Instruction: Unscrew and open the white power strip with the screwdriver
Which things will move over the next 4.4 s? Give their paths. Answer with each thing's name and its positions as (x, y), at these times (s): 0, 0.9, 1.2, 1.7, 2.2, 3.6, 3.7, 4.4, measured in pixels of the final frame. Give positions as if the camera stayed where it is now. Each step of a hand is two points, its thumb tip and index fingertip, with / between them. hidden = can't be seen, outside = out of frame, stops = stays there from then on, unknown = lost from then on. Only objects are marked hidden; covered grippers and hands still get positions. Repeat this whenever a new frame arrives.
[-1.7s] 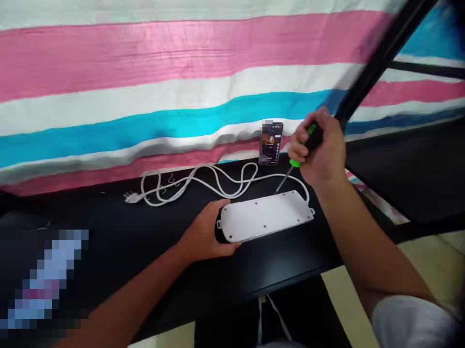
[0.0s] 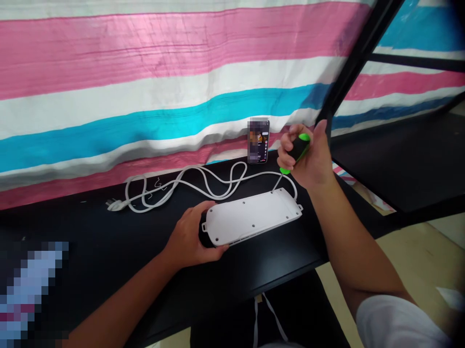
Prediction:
green and black screwdriver: (289, 163) (287, 164) (286, 164) (286, 165) (287, 164) (279, 168) (281, 167) (293, 163)
left hand: (221, 241)/(213, 206) (221, 242)/(213, 206) (227, 245)/(226, 210) (232, 243)/(231, 208) (227, 239)/(228, 218) (232, 244)/(228, 217) stops
right hand: (315, 116)/(295, 138) (322, 111)/(290, 136) (322, 112)/(289, 138) (322, 117)/(285, 142) (309, 122)/(290, 140) (306, 126)/(281, 146) (310, 119)/(281, 144) (323, 115)/(300, 139)

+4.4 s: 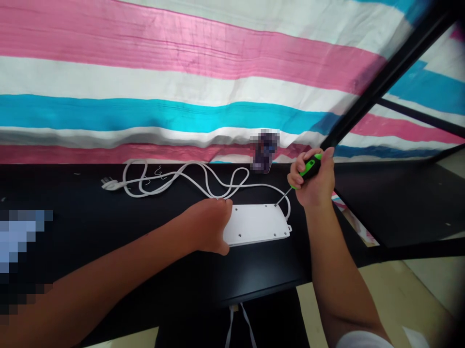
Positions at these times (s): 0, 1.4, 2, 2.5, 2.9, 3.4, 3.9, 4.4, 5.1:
right hand: (334, 143)/(308, 160) (331, 142)/(304, 157) (323, 149)/(305, 157) (332, 143)/(303, 161) (336, 142)/(303, 159) (336, 145)/(306, 157) (333, 147)/(310, 157) (343, 142)/(318, 155) (329, 144)/(304, 160)

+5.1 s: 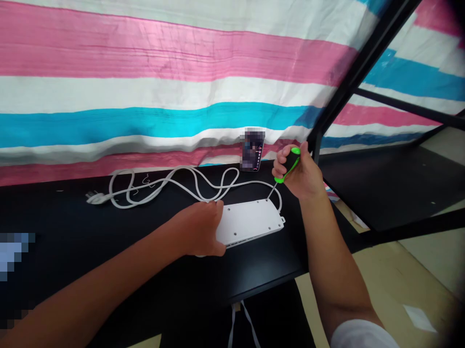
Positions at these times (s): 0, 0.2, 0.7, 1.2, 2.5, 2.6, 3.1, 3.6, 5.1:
green and black screwdriver: (283, 174) (284, 174) (284, 174) (284, 176) (296, 173) (300, 171) (308, 188) (316, 200) (316, 207)
right hand: (305, 137)/(286, 155) (312, 140)/(290, 153) (310, 144)/(290, 155) (311, 144)/(287, 159) (338, 136)/(308, 152) (346, 134)/(313, 149) (352, 145)/(316, 163) (367, 169)/(326, 183) (372, 191)/(327, 184)

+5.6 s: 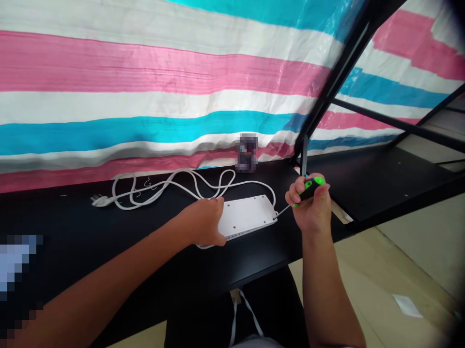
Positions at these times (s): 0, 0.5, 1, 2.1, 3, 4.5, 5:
green and black screwdriver: (299, 197) (297, 198) (302, 197) (308, 202) (310, 206) (293, 203) (294, 204)
right hand: (328, 183)/(309, 182) (329, 178)/(300, 185) (342, 178)/(312, 183) (349, 181)/(329, 187) (337, 179)/(330, 191) (295, 203)/(285, 191) (293, 202)/(297, 196)

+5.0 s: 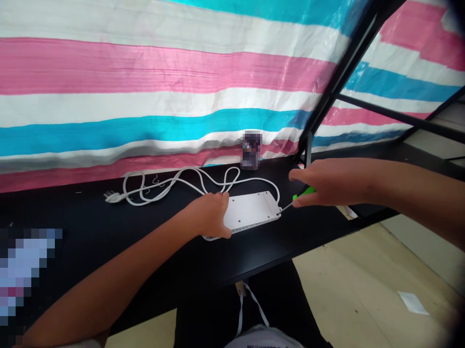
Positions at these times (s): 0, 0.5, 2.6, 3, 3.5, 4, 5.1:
green and black screwdriver: (299, 198) (301, 201) (301, 196) (306, 195) (318, 196) (292, 196) (290, 199)
right hand: (298, 196)/(302, 191) (295, 193)/(307, 193) (295, 196)/(309, 189) (323, 201)/(313, 192) (323, 204)/(320, 202) (283, 206)/(285, 204) (288, 204)/(291, 203)

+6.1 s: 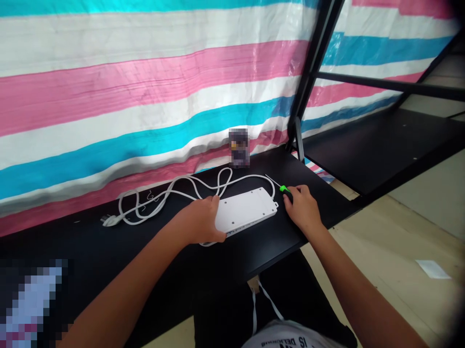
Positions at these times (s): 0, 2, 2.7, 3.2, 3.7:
left hand: (223, 236)/(217, 212) (246, 226)/(244, 207) (226, 235)/(220, 213) stops
right hand: (286, 195)/(286, 190) (266, 215)/(274, 199) (270, 206)/(270, 206) (270, 202)/(271, 208) (280, 193)/(279, 193)

